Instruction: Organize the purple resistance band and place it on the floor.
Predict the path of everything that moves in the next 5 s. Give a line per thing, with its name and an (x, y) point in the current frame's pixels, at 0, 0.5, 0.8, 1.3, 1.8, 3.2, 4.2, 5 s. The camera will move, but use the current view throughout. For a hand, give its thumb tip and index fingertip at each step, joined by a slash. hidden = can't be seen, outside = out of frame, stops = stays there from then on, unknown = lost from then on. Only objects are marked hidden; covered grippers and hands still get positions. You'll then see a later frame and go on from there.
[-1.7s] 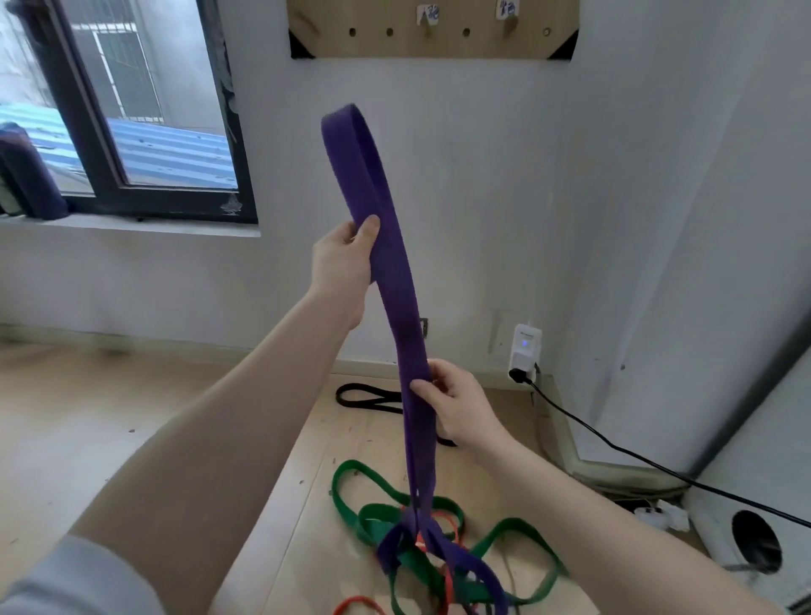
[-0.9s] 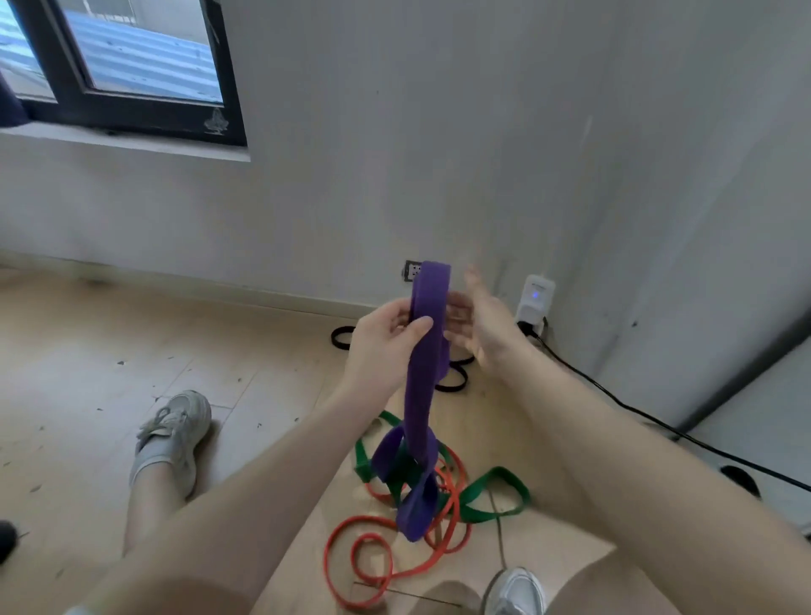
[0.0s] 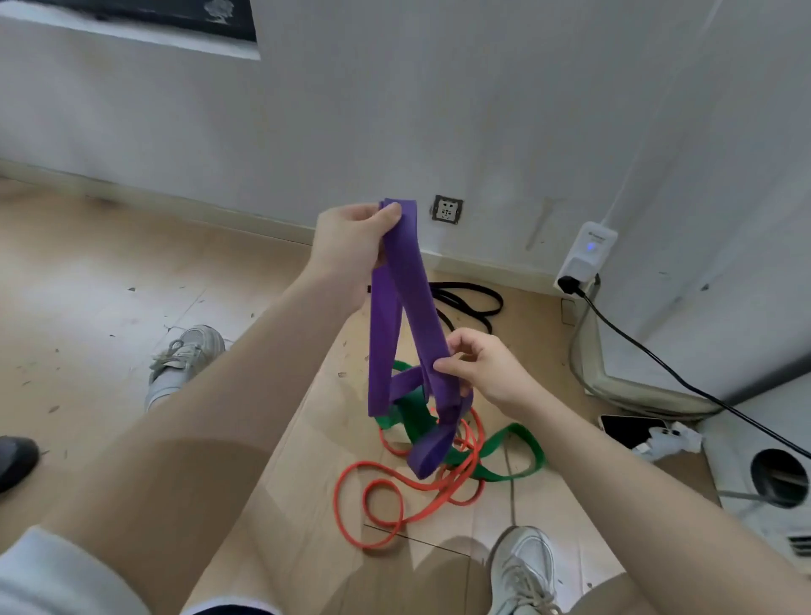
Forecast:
purple resistance band: (416, 311) (443, 344) (438, 344) (397, 367) (410, 401) (366, 410) (422, 375) (391, 382)
green resistance band: (424, 429) (424, 429) (424, 429) (424, 429) (424, 429) (467, 436) (476, 446) (455, 426)
left hand: (399, 212)/(408, 219) (443, 307)/(452, 299) (445, 309)/(449, 285) (407, 292)/(412, 283) (347, 337)/(348, 324) (373, 360)/(385, 345) (424, 325)/(435, 312) (399, 358)/(406, 348)
right hand: (433, 364)/(435, 355) (447, 231)/(450, 247) (465, 231)/(456, 231) (409, 322)/(415, 338) (573, 348)/(551, 342) (504, 352)/(493, 349) (446, 462)/(435, 425) (451, 424)/(442, 408)

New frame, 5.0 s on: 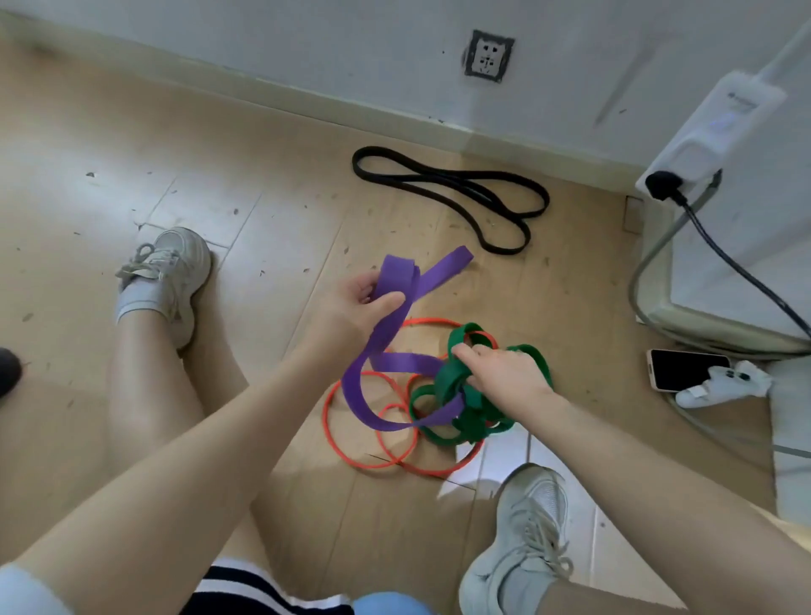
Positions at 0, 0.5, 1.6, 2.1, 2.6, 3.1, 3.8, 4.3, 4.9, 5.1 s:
purple resistance band: (387, 330) (417, 330) (461, 314) (368, 367) (394, 329) (372, 309) (395, 304) (358, 267) (390, 323) (436, 379)
green resistance band: (471, 387) (575, 317) (524, 399) (517, 360) (506, 400) (499, 399) (561, 568) stops
left hand: (399, 295)/(410, 283) (378, 331)/(410, 342) (515, 376)/(498, 346) (353, 350)/(378, 326) (367, 332)/(397, 317) (359, 304)/(384, 283) (393, 198)/(439, 101) (263, 220)/(231, 127) (352, 186)/(392, 47) (425, 232)/(493, 102)
right hand: (467, 370)/(458, 348) (698, 210)/(678, 249) (531, 371)/(516, 330) (674, 326)/(682, 306) (431, 388)/(437, 361) (426, 385)/(427, 357) (389, 435)/(404, 359) (594, 385)/(602, 376) (516, 448)/(547, 373) (548, 321)/(594, 200)

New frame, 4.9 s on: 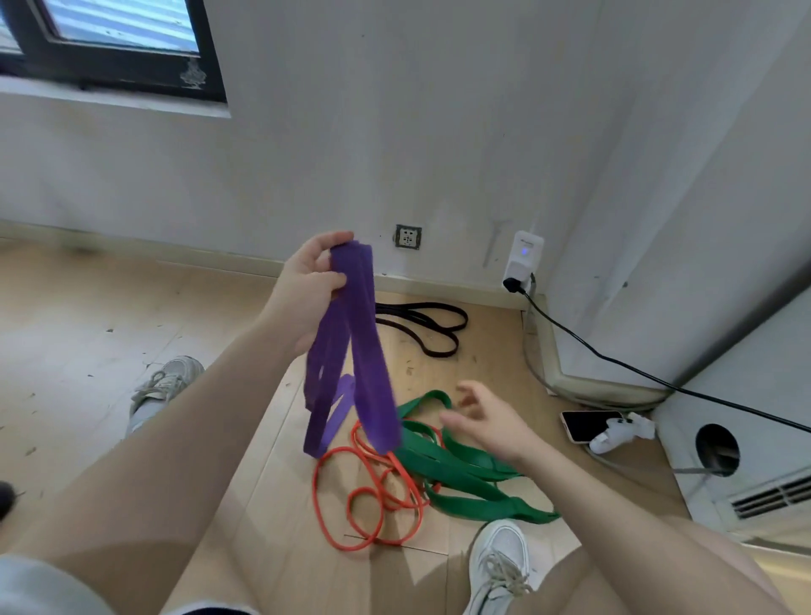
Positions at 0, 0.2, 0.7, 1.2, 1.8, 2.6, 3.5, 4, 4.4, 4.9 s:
purple resistance band: (357, 336) (378, 348) (390, 358) (349, 303) (411, 328) (422, 279) (378, 355) (399, 364) (396, 370) (389, 383)
left hand: (340, 281)/(352, 239) (367, 288)/(383, 251) (386, 292)/(394, 242) (411, 280)/(392, 212) (393, 196)/(390, 183) (404, 284)/(417, 258) (419, 275)/(432, 256) (419, 280)/(428, 245) (419, 278)/(421, 249) (416, 283)/(404, 264)
right hand: (434, 417)/(451, 383) (423, 327)/(434, 282) (402, 313)/(395, 295) (369, 230)/(383, 202) (406, 344)/(400, 319) (432, 305)/(437, 262) (426, 274)/(428, 230) (434, 263)/(432, 232) (428, 279)/(426, 265) (418, 317)/(403, 258)

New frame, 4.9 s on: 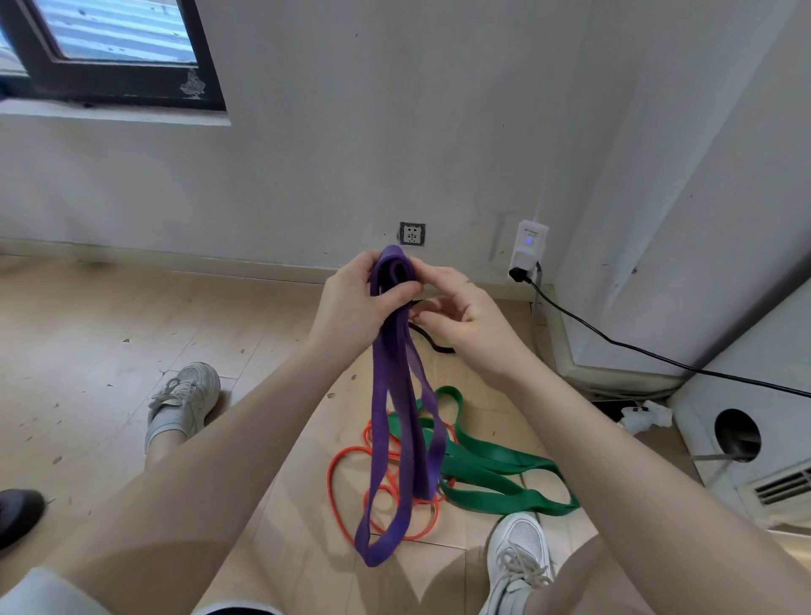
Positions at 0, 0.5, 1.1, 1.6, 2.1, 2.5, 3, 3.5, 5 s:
purple resistance band: (397, 380) (405, 352) (449, 375) (494, 360) (479, 282) (416, 355) (402, 364) (408, 372) (417, 367)
left hand: (418, 280)/(406, 261) (416, 251)/(394, 226) (418, 254)/(424, 249) (474, 293)/(461, 263) (437, 263)/(430, 259) (371, 327)/(364, 330) (355, 349)/(356, 330) (365, 365)/(368, 339) (402, 368)/(403, 368)
right hand: (422, 314)/(404, 256) (377, 342)/(412, 288) (413, 342)/(409, 315) (465, 335)/(462, 320) (465, 286)/(465, 275) (390, 344)/(390, 338) (360, 360)/(359, 352) (435, 373)/(436, 362) (475, 412)/(482, 411)

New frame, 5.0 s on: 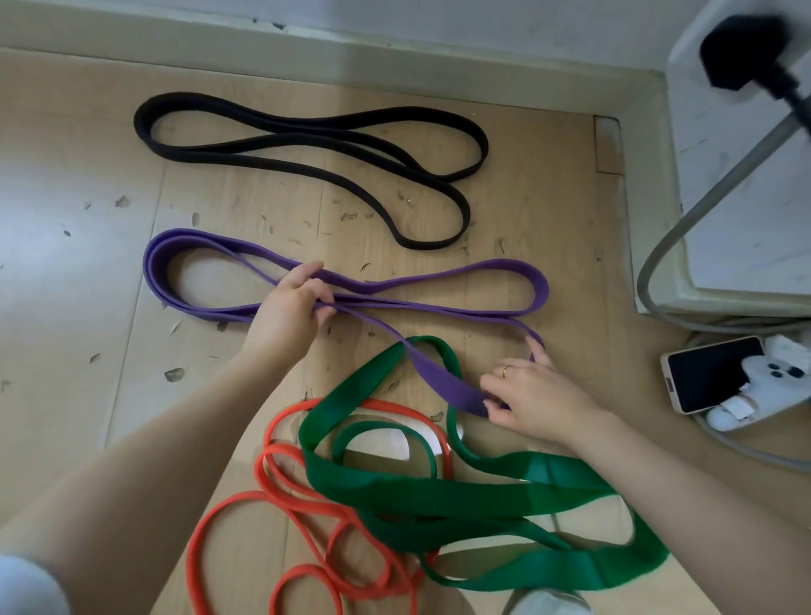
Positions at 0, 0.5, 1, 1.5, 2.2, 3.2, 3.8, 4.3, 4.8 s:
purple resistance band: (361, 304) (362, 302) (364, 305) (358, 299) (288, 239) (324, 245) (271, 232) (281, 232) (325, 248)
left hand: (329, 307)/(331, 305) (324, 311)/(320, 300) (312, 317)/(318, 299) (285, 308)/(282, 243) (164, 239)/(172, 209) (241, 267)/(235, 198) (141, 247)/(147, 217) (111, 238)/(126, 214) (144, 259)/(114, 171)
right hand: (486, 403)/(501, 404) (501, 328)/(506, 324) (508, 340)/(507, 303) (418, 296)/(426, 247) (323, 253)/(308, 217) (393, 271)/(411, 217) (270, 228)/(264, 207) (274, 232)/(272, 211) (298, 313)/(276, 275)

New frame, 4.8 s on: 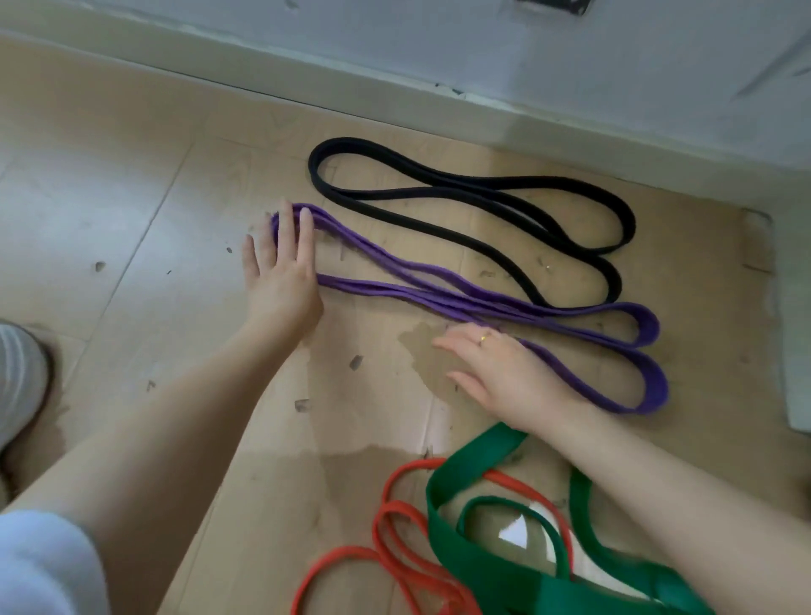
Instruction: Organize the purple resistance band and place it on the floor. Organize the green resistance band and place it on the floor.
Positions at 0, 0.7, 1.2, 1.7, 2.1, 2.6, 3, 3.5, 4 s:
purple resistance band: (463, 302) (496, 341) stops
green resistance band: (532, 552) outside hidden hidden hidden hidden hidden hidden hidden
left hand: (296, 286)/(298, 205) outside unknown

